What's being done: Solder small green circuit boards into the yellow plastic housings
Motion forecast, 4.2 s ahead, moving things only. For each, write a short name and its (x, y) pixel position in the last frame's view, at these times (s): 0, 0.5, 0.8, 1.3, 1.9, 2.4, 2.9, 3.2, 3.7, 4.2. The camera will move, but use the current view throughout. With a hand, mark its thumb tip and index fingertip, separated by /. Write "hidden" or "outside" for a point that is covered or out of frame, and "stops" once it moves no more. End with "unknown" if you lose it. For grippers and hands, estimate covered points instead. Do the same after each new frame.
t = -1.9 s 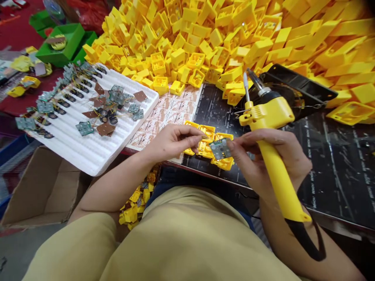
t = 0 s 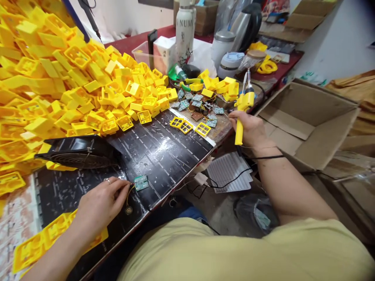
yellow soldering gun: (243, 107) (229, 104) (206, 106) (216, 81) (193, 100) (198, 102) (206, 99) (211, 97) (217, 96) (222, 94)
left hand: (129, 184)/(129, 187) (130, 191)/(125, 182) (132, 191)/(131, 185) (129, 192)/(131, 187) (125, 196)/(130, 192) (121, 201)/(127, 197) (134, 179)/(140, 181) (180, 128)/(182, 131) (199, 120)/(198, 116) (189, 114)/(189, 114)
right hand: (226, 121)/(228, 116) (215, 122)/(215, 116) (199, 124)/(199, 118) (202, 98)/(202, 89) (186, 116)/(189, 111) (196, 112)/(193, 113) unknown

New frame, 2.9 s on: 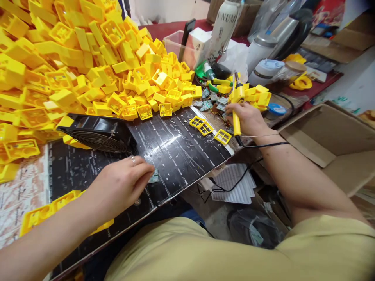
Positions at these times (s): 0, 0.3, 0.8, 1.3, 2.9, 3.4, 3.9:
yellow soldering gun: (234, 102) (240, 101) (248, 102) (254, 101) hidden (179, 164) (168, 172)
left hand: (152, 171)/(154, 174) (202, 128)/(202, 131) (220, 123)/(219, 119) (211, 115)/(210, 115) (127, 182)/(135, 182) (133, 192)/(134, 193) (129, 187)/(130, 191)

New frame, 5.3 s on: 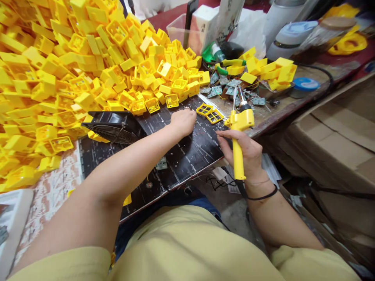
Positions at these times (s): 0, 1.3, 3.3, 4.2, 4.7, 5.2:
yellow soldering gun: (240, 125) (195, 151) (182, 195) (165, 200) (164, 169) (164, 149)
left hand: (189, 122)/(191, 121) (150, 178)/(156, 178) (154, 166)/(155, 171) (153, 166)/(156, 168) (152, 166)/(156, 168) (140, 163)/(145, 164)
right hand: (219, 140)/(220, 134) (173, 169)/(175, 166) (190, 207)/(181, 188) (169, 212)/(165, 215) unknown

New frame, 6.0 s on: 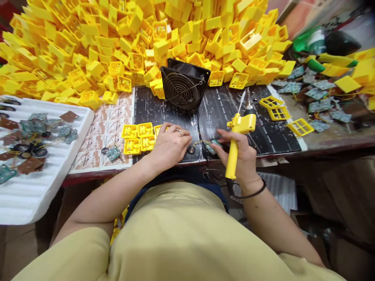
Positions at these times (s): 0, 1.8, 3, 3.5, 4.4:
yellow soldering gun: (241, 128) (197, 113) (141, 136) (151, 126) (153, 135)
green circuit board with wired buzzer: (213, 147) (108, 149) (110, 145) (112, 143) (113, 150)
left hand: (191, 140)/(191, 142) (120, 137)/(125, 139) (123, 131)/(126, 134) (123, 132)/(127, 135) (122, 139)/(126, 140)
right hand: (212, 144)/(221, 137) (217, 101)/(194, 98) (144, 146)/(143, 142) (153, 135)/(153, 132) (159, 145)/(152, 133)

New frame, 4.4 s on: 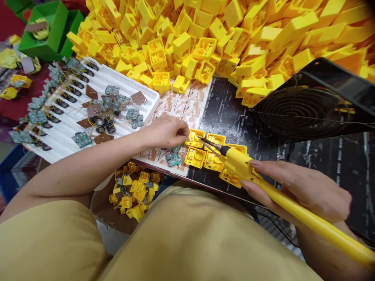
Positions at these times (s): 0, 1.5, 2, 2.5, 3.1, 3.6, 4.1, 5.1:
yellow soldering gun: (241, 165) hidden (319, 172) (280, 124) (262, 131) (272, 153) (284, 177) (293, 167)
green circuit board with brown back and buzzer: (138, 98) hidden (73, 13) (220, 139) (217, 151) hidden hidden hidden
left hand: (183, 138)/(185, 139) (150, 107)/(145, 96) outside/(86, 23) (222, 134)/(211, 136) (211, 135)/(212, 134) (204, 141)/(205, 141) (204, 141)/(201, 143) (204, 141)/(199, 145)

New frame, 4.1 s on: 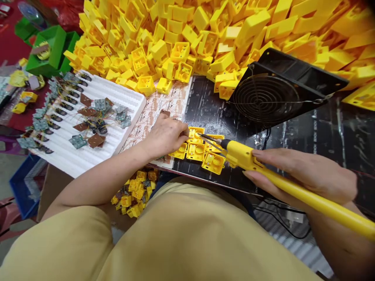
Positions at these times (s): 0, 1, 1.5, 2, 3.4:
yellow soldering gun: (243, 157) (249, 147) (259, 145) hidden (271, 142)
left hand: (185, 135)/(184, 138) (185, 135)/(182, 139) (184, 134)/(183, 137) (186, 127)/(184, 133) (183, 111)/(182, 114)
right hand: (244, 172)/(248, 158) (250, 162)/(260, 160) (255, 166)/(272, 136) unknown

